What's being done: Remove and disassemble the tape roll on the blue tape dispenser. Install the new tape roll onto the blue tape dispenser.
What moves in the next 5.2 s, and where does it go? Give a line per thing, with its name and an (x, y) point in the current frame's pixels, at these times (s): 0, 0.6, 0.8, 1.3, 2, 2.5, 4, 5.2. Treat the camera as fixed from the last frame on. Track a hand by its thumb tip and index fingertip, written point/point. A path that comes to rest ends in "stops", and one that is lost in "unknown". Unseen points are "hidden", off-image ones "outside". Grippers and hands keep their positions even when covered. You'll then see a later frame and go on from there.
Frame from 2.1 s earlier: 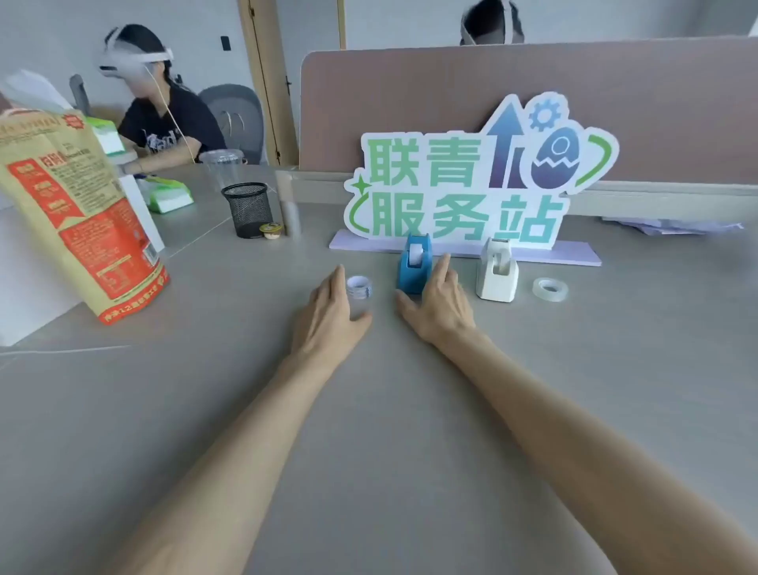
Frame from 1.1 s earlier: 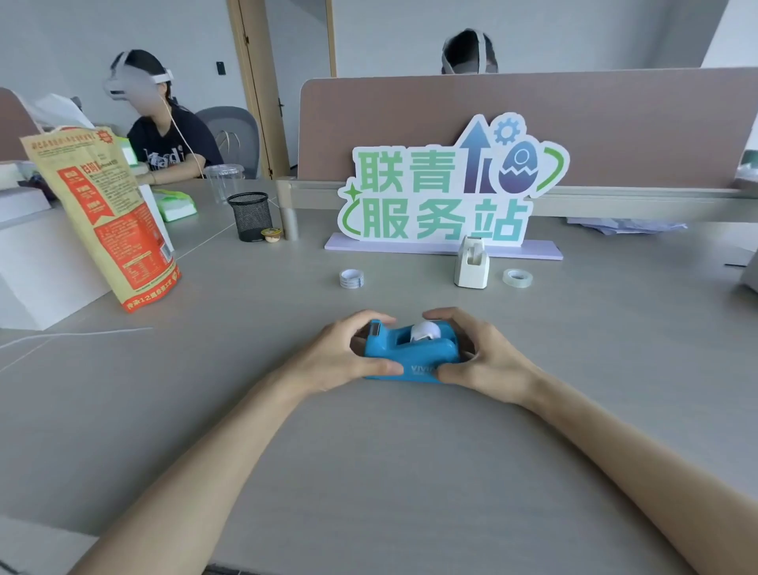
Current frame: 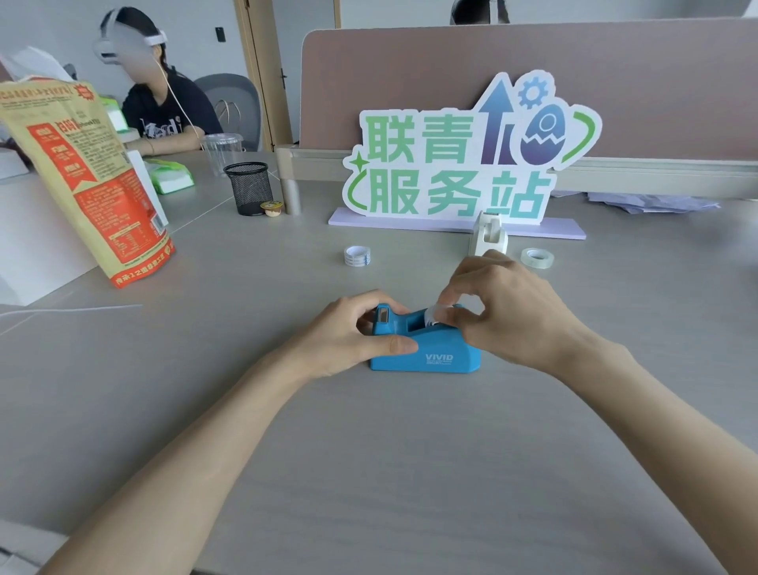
blue tape dispenser: (424, 346) (428, 343) (432, 319) (433, 280) (439, 274) stops
empty white tape core: (436, 315) (448, 293) (452, 283) (454, 310) (440, 330) (439, 320) (432, 330) (432, 330)
small plastic spindle: hidden (447, 299) (449, 289) (451, 313) (437, 341) hidden (450, 311) (457, 292)
clear tape roll with printed tab: (356, 256) (356, 256) (356, 256) (356, 256) (356, 256) (356, 256) (359, 263) (419, 289)
left hand: (421, 343)/(414, 316) (420, 340)/(414, 315) (424, 317)/(412, 296) (415, 282)/(392, 248) (433, 339)/(431, 327) (435, 333)/(429, 321) (357, 268)/(352, 262) (405, 278)/(404, 293)
right hand: (440, 304)/(434, 308) (459, 286)/(457, 286) (463, 282)/(462, 284) (462, 302)/(457, 312) (445, 336)/(442, 329) (441, 341)/(439, 303) (456, 320)/(454, 289) (454, 301)/(464, 297)

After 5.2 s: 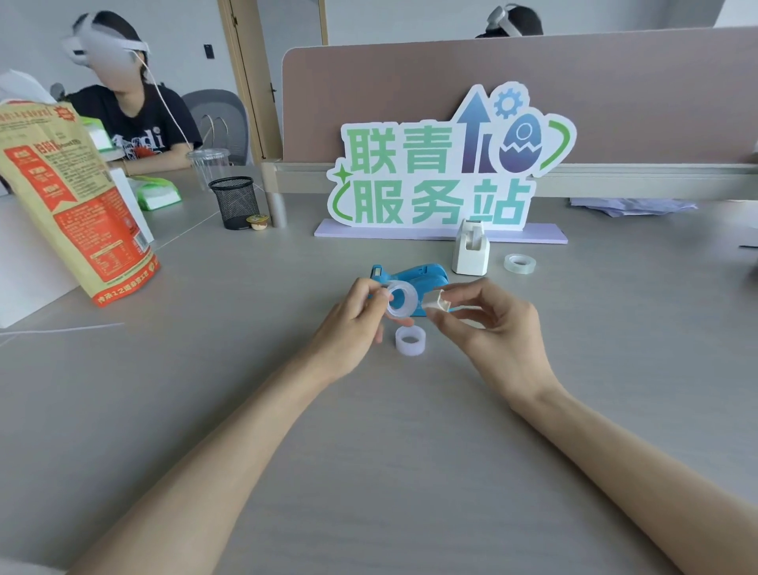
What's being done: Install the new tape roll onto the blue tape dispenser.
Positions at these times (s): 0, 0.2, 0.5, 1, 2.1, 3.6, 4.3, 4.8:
small plastic spindle: (435, 301) (428, 302) (424, 304) (420, 309) hidden (427, 260) (418, 272) (412, 274)
clear tape roll with printed tab: (400, 299) (411, 299) (417, 302) (417, 303) (426, 309) (425, 254) (420, 267) (412, 268)
left hand: (385, 288)/(385, 303) (401, 287)/(398, 304) (407, 295)/(407, 311) (411, 301)/(405, 312) (405, 296)/(414, 310) (388, 255)/(388, 260) (384, 264)/(386, 266) (384, 267)/(384, 267)
right hand: (433, 311)/(442, 306) (428, 316)/(436, 309) (425, 318)/(437, 313) (427, 317)/(430, 316) (428, 320)/(430, 301) (433, 254)/(426, 241) (434, 266)/(418, 256) (428, 265)/(411, 252)

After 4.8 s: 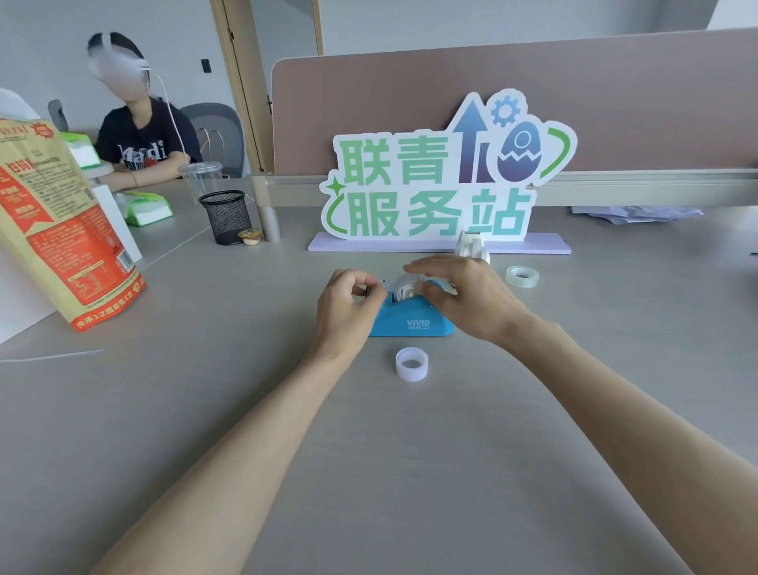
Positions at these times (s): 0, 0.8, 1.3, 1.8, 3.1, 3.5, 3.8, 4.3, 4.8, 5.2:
left hand: (379, 285)/(379, 285) (382, 287)/(381, 289) (383, 287)/(383, 288) (375, 285)/(376, 282) (337, 286)/(336, 291) (339, 288)/(334, 290) (344, 294)/(333, 304) (362, 298)/(348, 307) (355, 315)/(354, 311) (336, 300)/(369, 281)
right hand: (426, 283)/(408, 268) (448, 277)/(424, 275) (450, 282)/(426, 279) (426, 285)/(417, 275) (411, 299)/(413, 268) (412, 298)/(414, 267) (412, 298)/(414, 267) (410, 298)/(415, 267) (411, 298)/(415, 259) (412, 297)/(416, 260)

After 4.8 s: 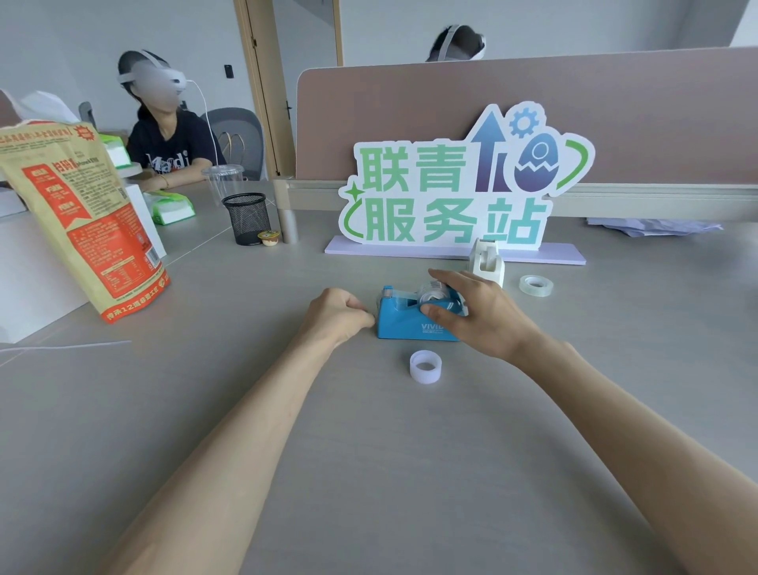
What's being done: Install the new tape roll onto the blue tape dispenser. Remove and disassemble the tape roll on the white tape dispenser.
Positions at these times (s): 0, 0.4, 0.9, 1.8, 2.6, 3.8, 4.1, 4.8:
blue tape dispenser: (416, 318) (416, 318) (416, 318) (424, 313) (404, 271) (406, 265) stops
empty white tape core: (425, 366) (425, 366) (425, 366) (425, 366) (425, 366) (425, 366) (403, 326) (363, 265)
clear tape roll with printed tab: (434, 293) (434, 293) (434, 293) (427, 296) (405, 260) (406, 250) stops
left hand: (370, 318)/(369, 313) (353, 302)/(386, 284) (339, 310)/(378, 294) (397, 312)/(395, 299) (397, 289)/(380, 293) (424, 331)/(422, 335) (413, 335)/(404, 324) (361, 267)/(353, 260)
right hand: (426, 302)/(431, 265) (427, 301)/(432, 266) (427, 302)/(432, 268) (431, 341)/(436, 308) (409, 293)/(418, 266) (450, 331)/(439, 318) (450, 326)/(444, 317) (425, 298)/(431, 291)

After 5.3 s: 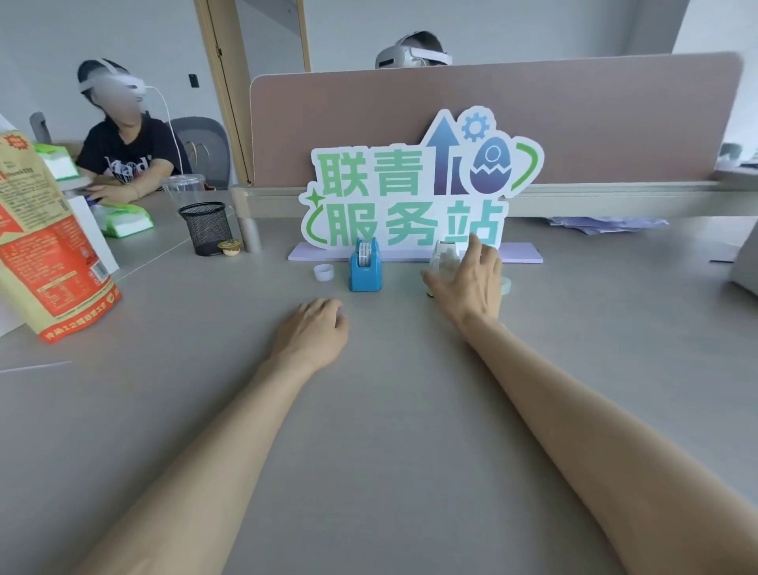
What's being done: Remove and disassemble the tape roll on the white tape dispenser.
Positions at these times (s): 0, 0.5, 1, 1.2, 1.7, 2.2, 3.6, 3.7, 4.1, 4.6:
white tape dispenser: (444, 261) (444, 283) (421, 373) (428, 368) (429, 368) (430, 369) (445, 337) stops
empty white tape core: (448, 257) (458, 270) (434, 341) (441, 337) (443, 336) (448, 332) (444, 360) (443, 359) (447, 347) (434, 341)
left hand: (337, 311)/(338, 303) (351, 324)/(350, 310) (397, 379)/(400, 342) (408, 371)/(399, 345) (412, 365)/(408, 335) (417, 366)/(407, 341) (438, 367)/(437, 354) (433, 362)/(432, 354) (438, 353)/(429, 351) (419, 336)/(421, 327)
right hand: (428, 268)/(470, 238) (445, 284)/(459, 278) (449, 381)/(435, 324) (453, 368)/(437, 328) (447, 329)/(436, 321) (468, 322)/(449, 330) (460, 361)/(450, 356) (458, 360)/(450, 353) (445, 367)/(454, 338) (443, 383)/(440, 369)

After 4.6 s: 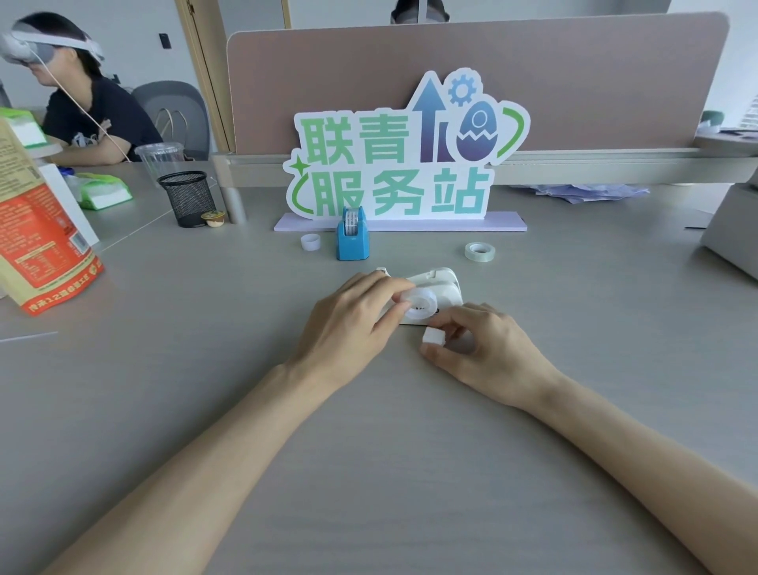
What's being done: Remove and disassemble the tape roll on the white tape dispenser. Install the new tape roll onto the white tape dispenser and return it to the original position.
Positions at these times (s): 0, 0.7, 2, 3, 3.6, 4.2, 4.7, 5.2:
empty white tape core: (419, 305) (480, 281) (495, 314) hidden hidden hidden hidden hidden
small plastic spindle: (434, 338) (438, 339) (438, 339) (442, 304) (442, 310) (448, 301) (453, 307) (457, 299)
clear tape roll: (480, 251) (480, 251) (483, 269) (457, 300) (447, 305) (448, 300) (453, 299) (452, 294)
left hand: (405, 300)/(406, 291) (402, 302)/(412, 295) (428, 291)/(439, 291) (451, 314)/(437, 307) (461, 323)/(425, 306) (453, 308)/(448, 300) (448, 313)/(447, 297) (454, 309)/(445, 292)
right hand: (427, 344)/(425, 331) (496, 274)/(493, 275) (473, 277)/(484, 250) (467, 306)/(448, 293) (464, 307)/(432, 304) (460, 303)/(442, 293) (463, 311)/(457, 296) (470, 300)/(452, 289)

